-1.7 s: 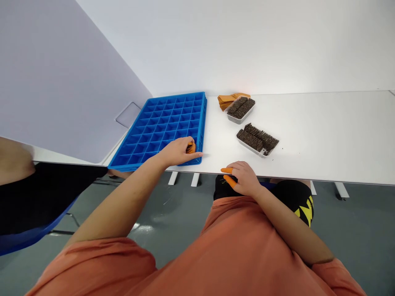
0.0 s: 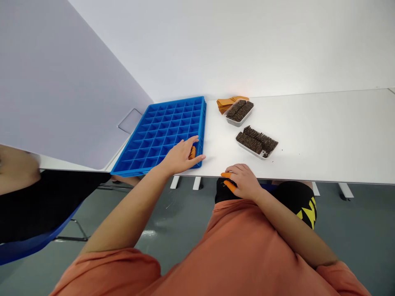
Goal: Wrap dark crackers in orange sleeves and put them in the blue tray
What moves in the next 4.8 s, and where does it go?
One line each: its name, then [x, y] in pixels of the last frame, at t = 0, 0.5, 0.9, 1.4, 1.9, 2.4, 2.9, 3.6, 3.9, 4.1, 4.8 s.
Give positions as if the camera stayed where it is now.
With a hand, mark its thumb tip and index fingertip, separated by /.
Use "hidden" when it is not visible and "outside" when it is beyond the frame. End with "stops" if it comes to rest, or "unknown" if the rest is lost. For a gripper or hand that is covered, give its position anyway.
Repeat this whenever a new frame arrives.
left hand: [205, 156]/[199, 137] [205, 160]/[204, 139] [203, 154]/[201, 136] [185, 154]/[184, 153] [188, 156]/[187, 149] [190, 159]/[187, 147] [188, 158]/[186, 151] [193, 158]/[188, 150] [198, 158]/[190, 150] [200, 158]/[191, 151] [203, 157]/[193, 150]

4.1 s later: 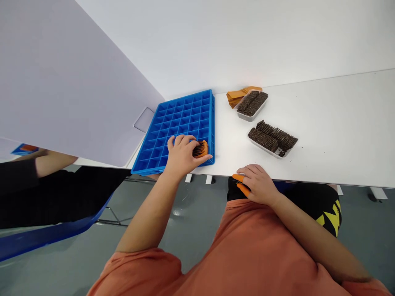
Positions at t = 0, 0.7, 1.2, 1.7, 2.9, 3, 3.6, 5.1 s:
orange paper sleeve: hidden hidden hidden hidden hidden hidden [234, 100] [219, 115]
left hand: [211, 156]/[201, 148] [213, 155]/[204, 147] [213, 155]/[201, 150] [223, 133]/[223, 119] unknown
right hand: [239, 184]/[236, 181] [239, 184]/[235, 180] [238, 185]/[236, 181] [238, 185]/[234, 178] [238, 189]/[234, 180] [238, 189]/[234, 180] [236, 196]/[231, 182] [236, 197]/[230, 182]

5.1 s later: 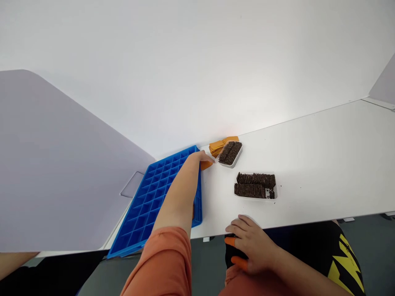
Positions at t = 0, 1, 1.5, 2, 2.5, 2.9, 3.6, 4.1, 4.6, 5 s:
orange paper sleeve: [207, 164] [213, 172] [209, 171] [229, 266] [226, 267] [236, 255] [249, 253] [252, 260] [248, 250] [248, 254]
left hand: [212, 157]/[208, 153] [213, 171]/[211, 168] [215, 168]/[208, 170] [226, 267]/[229, 260] [201, 260]/[199, 246] [222, 258]/[209, 218] [257, 261]/[251, 233] [262, 260]/[254, 239] [254, 254]/[246, 229] [270, 288]/[246, 228]
right hand: [232, 263]/[224, 243] [233, 260]/[226, 242] [234, 259]/[227, 241] [243, 285]/[238, 250] [242, 285]/[245, 272] [255, 276]/[254, 262] [258, 247]/[268, 250] [254, 256]/[261, 250] [261, 252]/[254, 247] [263, 249]/[256, 247]

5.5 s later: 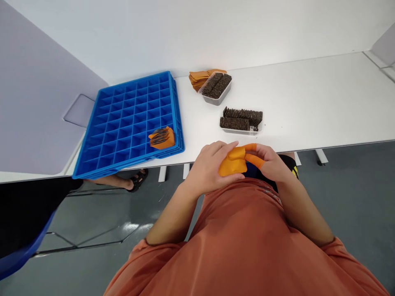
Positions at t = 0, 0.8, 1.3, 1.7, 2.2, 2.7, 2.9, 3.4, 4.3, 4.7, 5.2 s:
orange paper sleeve: [233, 162] [236, 165] [235, 164] [235, 164] [230, 157] [234, 160] [236, 164] [240, 171] [241, 173] [241, 175] [243, 176]
left hand: [245, 178]/[239, 143] [237, 162]/[242, 151] [236, 161]/[237, 147] [235, 160]/[231, 159] [229, 152]/[225, 153] [233, 156]/[229, 157] [233, 156]/[230, 157] [233, 158]/[236, 164] [233, 158]/[224, 174] [237, 159]/[224, 174] [235, 162]/[228, 175]
right hand: [243, 157]/[239, 155] [247, 166]/[238, 153] [239, 164]/[245, 163] [239, 171]/[245, 169] [237, 163]/[239, 164] [243, 157]/[239, 163] [242, 160]/[239, 162] [239, 174]/[234, 160] [239, 177]/[248, 173] [238, 180]/[242, 172] [242, 179]/[244, 174]

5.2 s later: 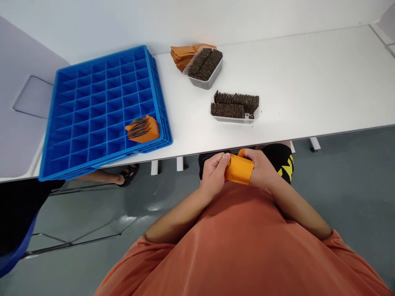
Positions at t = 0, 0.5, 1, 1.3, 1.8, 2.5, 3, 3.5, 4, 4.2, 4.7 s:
orange paper sleeve: [239, 169] [241, 170] [241, 168] [243, 168] [244, 166] [231, 169] [216, 157] [200, 137] [206, 138] stops
left hand: [229, 154]/[222, 169] [230, 156]/[226, 170] [230, 156]/[228, 170] [231, 163]/[231, 176] [244, 175]/[238, 158] [239, 175]/[232, 163] [230, 163]/[218, 150] [217, 141]/[205, 134] [221, 141]/[206, 138] [221, 142]/[208, 137] [222, 144]/[208, 138]
right hand: [237, 173]/[239, 167] [242, 169]/[248, 167] [241, 170]/[247, 169] [242, 169]/[252, 170] [245, 167]/[255, 167] [238, 171]/[241, 169] [250, 155]/[249, 145] [261, 140]/[259, 138] [251, 109]/[255, 85] [242, 114]/[243, 104] [250, 115]/[246, 109]

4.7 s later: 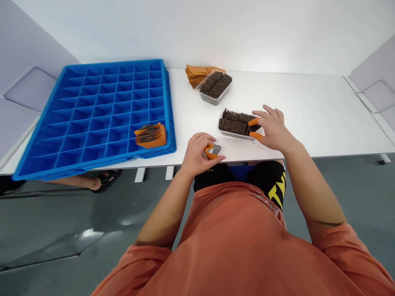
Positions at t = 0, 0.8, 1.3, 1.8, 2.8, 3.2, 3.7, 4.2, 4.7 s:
dark rectangular cracker: hidden [254, 129] [256, 130] [266, 115] [219, 142] [219, 144] stops
left hand: [225, 157]/[212, 150] [224, 155]/[214, 149] [223, 153]/[214, 147] [222, 151]/[215, 146] [223, 151]/[213, 137] [221, 153]/[215, 139] stops
right hand: [253, 133]/[250, 127] [261, 131]/[255, 128] [260, 130]/[259, 133] [278, 120]/[277, 121] [228, 148]/[229, 150] [227, 147]/[228, 150] [224, 149]/[226, 152] [224, 150]/[225, 151] [221, 152]/[224, 149]

